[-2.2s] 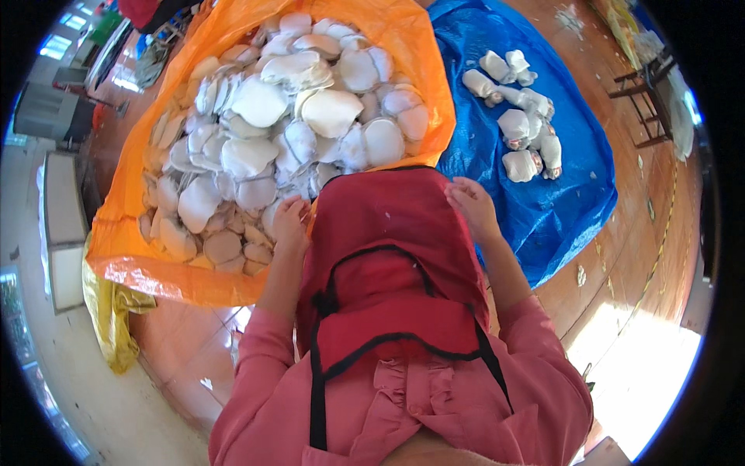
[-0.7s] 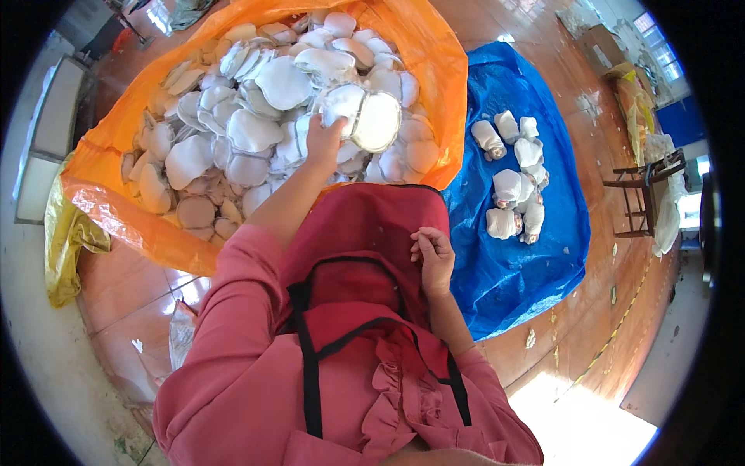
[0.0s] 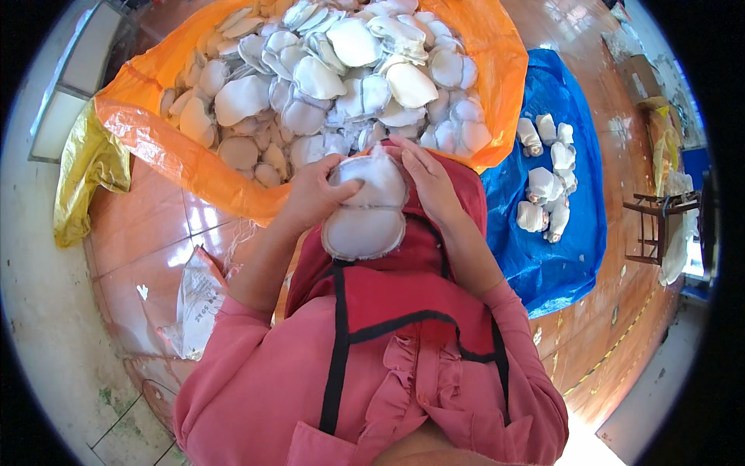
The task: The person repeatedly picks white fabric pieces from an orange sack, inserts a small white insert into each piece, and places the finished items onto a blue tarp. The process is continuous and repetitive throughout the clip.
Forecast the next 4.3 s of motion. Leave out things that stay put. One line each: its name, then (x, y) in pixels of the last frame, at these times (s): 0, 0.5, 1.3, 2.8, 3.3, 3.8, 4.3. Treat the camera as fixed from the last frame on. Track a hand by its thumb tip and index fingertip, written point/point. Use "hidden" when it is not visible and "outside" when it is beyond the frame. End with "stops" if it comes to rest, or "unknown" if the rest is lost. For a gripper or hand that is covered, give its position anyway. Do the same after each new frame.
white and grey fabric plush toy shell: (367, 206) (371, 214) (379, 226) (382, 217) (397, 220) (394, 202) (396, 209)
left hand: (357, 183)/(351, 167) (368, 184)/(357, 168) (386, 206)/(378, 186) (364, 214)/(380, 181) (387, 209)/(402, 181) (385, 191)/(377, 162) (384, 190)/(376, 169)
right hand: (404, 153)/(391, 139) (391, 187)/(389, 168) (383, 226)/(385, 218) (405, 195)/(407, 180) (403, 190)/(398, 175) (412, 195)/(406, 185) (409, 192)/(408, 192)

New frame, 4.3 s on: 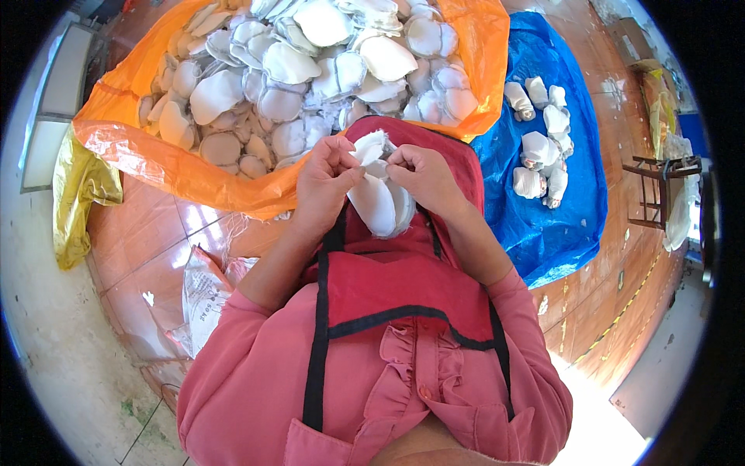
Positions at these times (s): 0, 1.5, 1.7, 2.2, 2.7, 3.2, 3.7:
white and grey fabric plush toy shell: (378, 189) (356, 189) (357, 189) (361, 213) (374, 225) (370, 231) (359, 234)
left hand: (362, 171)/(351, 150) (357, 222)/(352, 169) (359, 218)/(352, 164) (354, 243)/(351, 205) (341, 250)/(358, 231) (331, 249)/(354, 235) (343, 214)/(359, 220)
right hand: (390, 170)/(389, 170) (384, 161)/(368, 151) (389, 159)/(371, 151) (372, 176)/(356, 172) (377, 173)/(361, 194) (358, 194)/(360, 207) (364, 207)/(365, 216)

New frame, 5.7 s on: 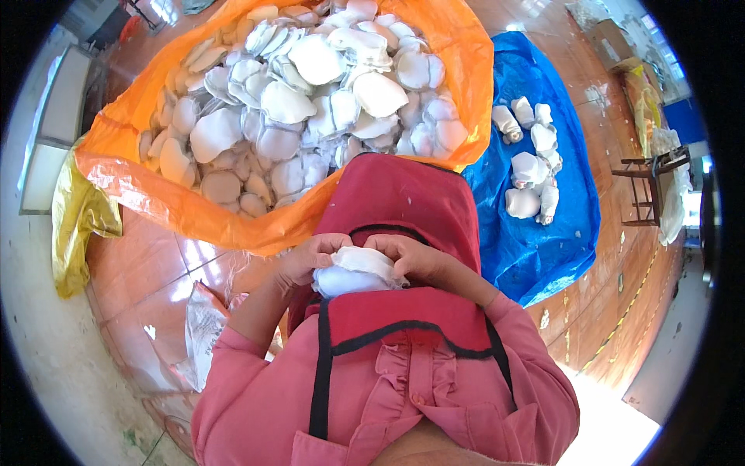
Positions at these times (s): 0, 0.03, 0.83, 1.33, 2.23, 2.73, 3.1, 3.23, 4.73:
white and grey fabric plush toy shell: (357, 271) (358, 272) (360, 256) (361, 262) (352, 241) (350, 218) (364, 220) (363, 222) (370, 227)
left hand: (332, 259)/(348, 255) (333, 263)/(349, 256) (364, 250)/(362, 234) (339, 266)/(355, 246) (341, 233)/(344, 219) (333, 214)/(323, 197) (354, 226)/(351, 202) (354, 229)/(354, 202) (379, 238)/(353, 208)
right hand: (382, 273)/(366, 262) (384, 278)/(366, 262) (372, 251)/(368, 236) (384, 263)/(372, 246) (373, 228)/(363, 206) (374, 212)/(369, 194) (385, 204)/(379, 189) stops

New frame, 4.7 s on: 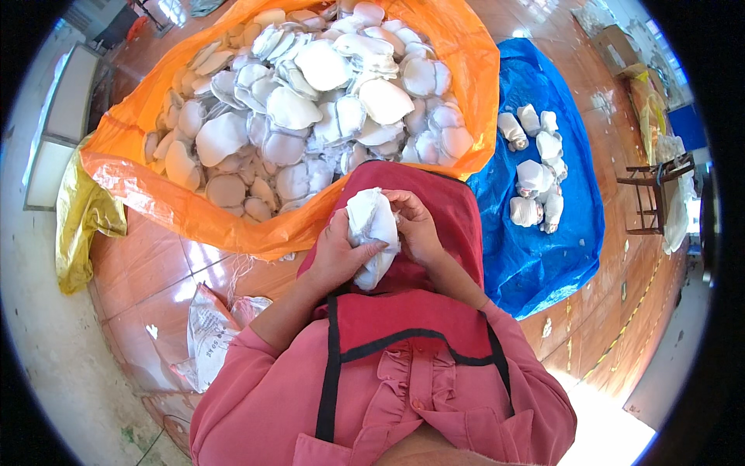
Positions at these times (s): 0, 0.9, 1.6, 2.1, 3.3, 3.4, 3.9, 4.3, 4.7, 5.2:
white and grey fabric plush toy shell: (372, 234) (365, 234) (374, 258) (376, 266) (361, 243) (364, 246) stops
left hand: (382, 245)/(356, 214) (372, 246)/(367, 206) (378, 281)/(392, 235) (379, 291)/(391, 252) (365, 245)/(358, 215) (364, 249)/(359, 217) (362, 259)/(353, 226) (358, 254)/(347, 232) (354, 242)/(344, 230) (352, 244)/(342, 232)
right hand: (388, 214)/(386, 197) (379, 220)/(374, 199) (391, 211)/(366, 211) (389, 238)/(376, 247) (364, 230)/(363, 219) (370, 238)/(365, 225) (364, 244)/(363, 230) (364, 243)/(365, 228) (363, 239)/(364, 229) (361, 243)/(369, 234)

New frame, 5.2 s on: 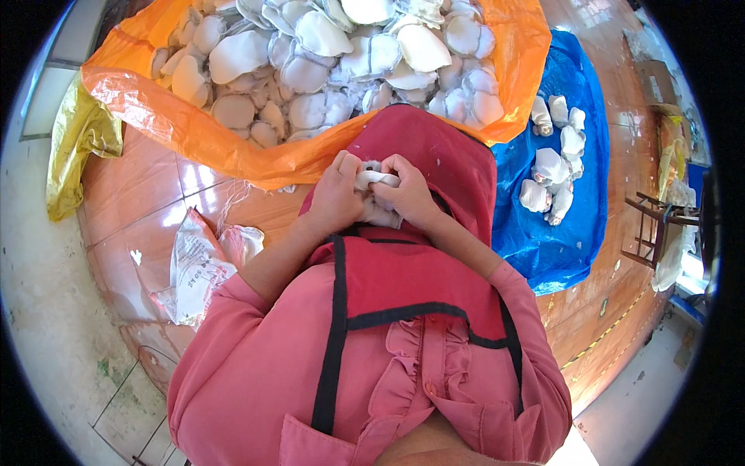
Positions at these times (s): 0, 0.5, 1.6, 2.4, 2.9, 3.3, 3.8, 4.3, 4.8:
white and grey fabric plush toy shell: (375, 193) (363, 197) (372, 198) (365, 196) (376, 184) (376, 179) (368, 181) stops
left hand: (366, 186)/(358, 171) (358, 195)/(357, 177) (359, 194)/(360, 182) (341, 204)/(349, 178) (362, 183)/(369, 154) (369, 175)/(378, 145) (355, 155)/(354, 152) (363, 154)/(351, 144) (354, 159)/(353, 143)
right hand: (376, 186)/(385, 178) (375, 188)/(387, 182) (386, 211)/(383, 182) (377, 201)/(380, 171) (385, 194)/(391, 157) (373, 183)/(392, 149) (370, 182)/(383, 153) (366, 176)/(377, 150) (361, 174)/(377, 150)

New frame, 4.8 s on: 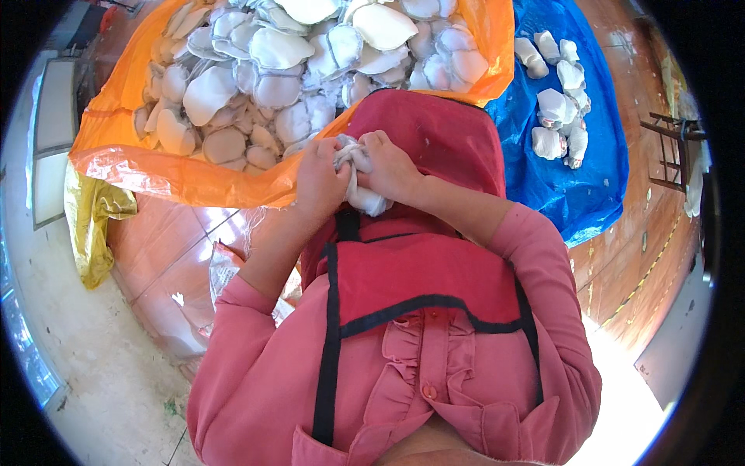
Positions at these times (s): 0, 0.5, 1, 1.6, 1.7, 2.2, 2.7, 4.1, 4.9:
white and grey fabric plush toy shell: (359, 176) (359, 178) (355, 185) (360, 196) (359, 195) (354, 194) (355, 187) (357, 174) (384, 186)
left hand: (343, 162)/(336, 147) (339, 165)/(338, 159) (327, 175)/(326, 171) (351, 197)/(338, 185) (349, 195)/(337, 185) (346, 204)/(339, 189) (342, 183)/(333, 178) (352, 204)/(365, 195) (368, 214)/(369, 187)
right hand: (355, 174)/(364, 146) (354, 176)/(363, 149) (366, 187)/(353, 166) (365, 197)/(363, 181) (363, 197)/(366, 182) (359, 192)/(364, 182) (369, 192)/(364, 172) (393, 161)/(384, 131) (398, 147)/(391, 138)

